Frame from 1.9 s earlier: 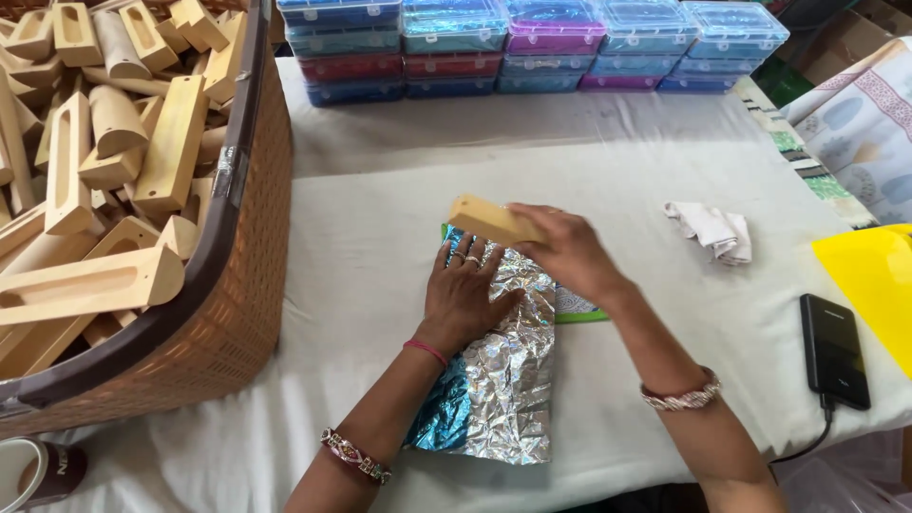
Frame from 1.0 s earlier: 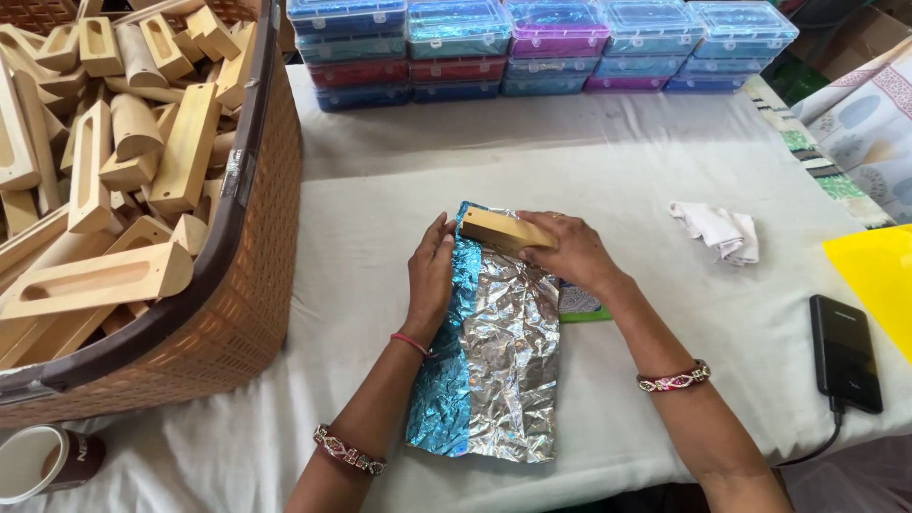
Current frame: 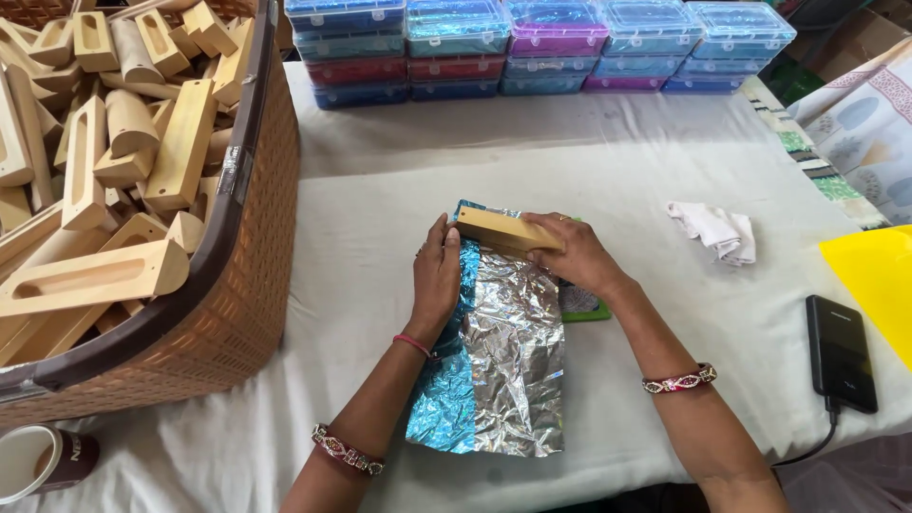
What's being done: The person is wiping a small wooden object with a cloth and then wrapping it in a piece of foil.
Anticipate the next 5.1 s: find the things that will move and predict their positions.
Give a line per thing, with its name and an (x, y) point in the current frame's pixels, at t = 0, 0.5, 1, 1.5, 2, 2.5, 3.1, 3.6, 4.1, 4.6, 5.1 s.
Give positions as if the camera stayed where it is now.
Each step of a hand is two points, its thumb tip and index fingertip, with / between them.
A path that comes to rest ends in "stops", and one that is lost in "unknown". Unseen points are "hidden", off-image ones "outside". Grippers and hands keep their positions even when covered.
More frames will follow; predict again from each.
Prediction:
wooden block: (507, 232) (516, 235) (519, 235) (519, 235) (519, 235) (517, 233) (522, 235) (526, 240) (523, 246) (530, 252) hidden
blue and silver foil sheet: (489, 339) (492, 342) (492, 344) (495, 344) (548, 346) (543, 344) (541, 344) (543, 347) (543, 332) stops
left hand: (451, 229)/(446, 215) (457, 231)/(450, 216) (445, 230)/(437, 215) (457, 238)/(441, 220) (481, 255)/(460, 224) (459, 213)/(444, 204) (481, 230)/(458, 214) (484, 248)/(467, 228) (479, 256)/(477, 236) (481, 256)/(479, 250) (485, 265)/(473, 254)
right hand: (528, 259)/(521, 217) (562, 261)/(563, 221) (573, 250)/(585, 235) (554, 277)/(563, 282) (589, 247)/(593, 247) (546, 229)/(541, 218) (547, 233)/(554, 202) (549, 249)/(547, 223) (552, 238)/(553, 226) (551, 246)/(546, 224) (550, 261)/(545, 229)

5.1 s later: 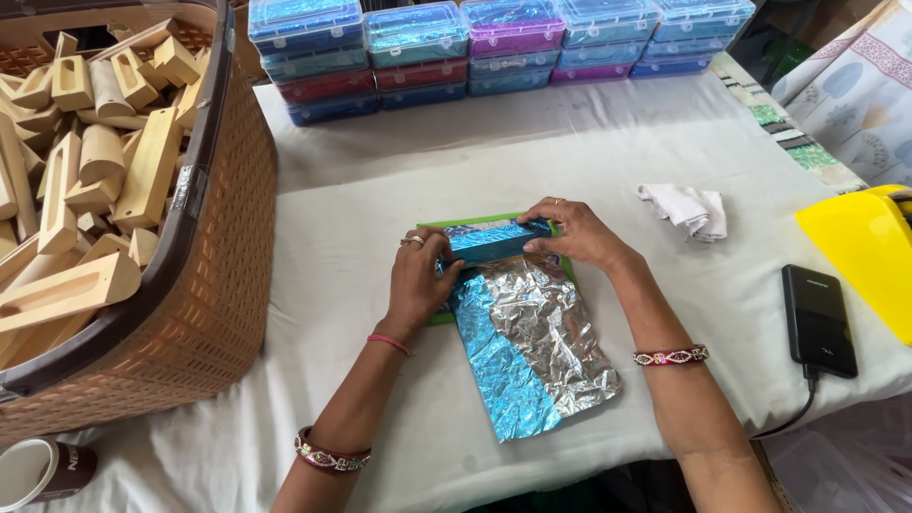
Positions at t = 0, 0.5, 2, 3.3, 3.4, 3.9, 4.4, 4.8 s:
blue and silver foil sheet: (524, 325) (523, 318) (517, 310) (499, 298) (498, 296) (496, 284) (482, 277) (474, 276)
left hand: (462, 264)/(448, 254) (461, 266)/(447, 240) (455, 275)/(444, 241) (450, 279)/(439, 237) (455, 281)/(441, 240) (459, 287)/(446, 260) (455, 275)/(441, 244) (442, 277)/(430, 251)
right hand: (525, 255)/(519, 224) (526, 248)/(524, 216) (515, 256)/(505, 228) (501, 274)/(495, 240) (500, 273)/(495, 239) (506, 280)/(503, 245) (496, 268)/(489, 238) (490, 274)/(484, 247)

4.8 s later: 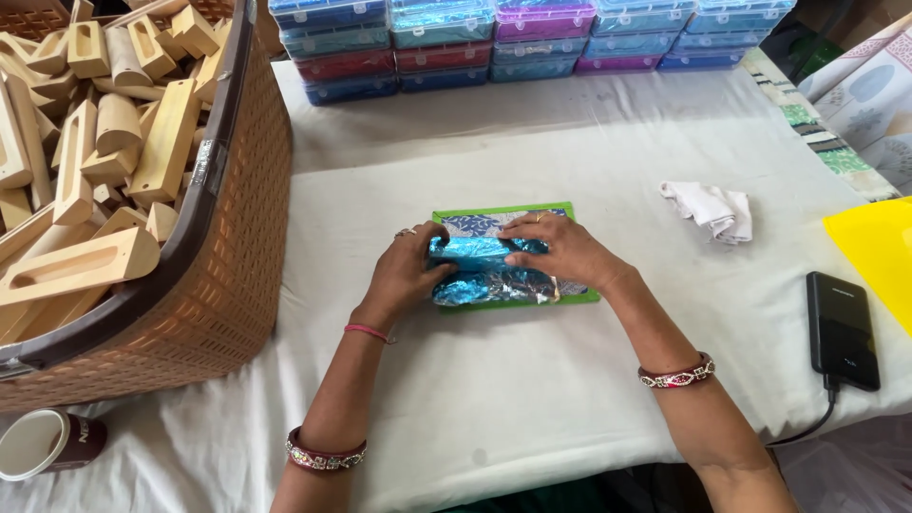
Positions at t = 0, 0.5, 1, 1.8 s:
right hand: (506, 266)/(501, 239) (505, 277)/(506, 243) (503, 267)/(502, 236) (579, 246)/(569, 217)

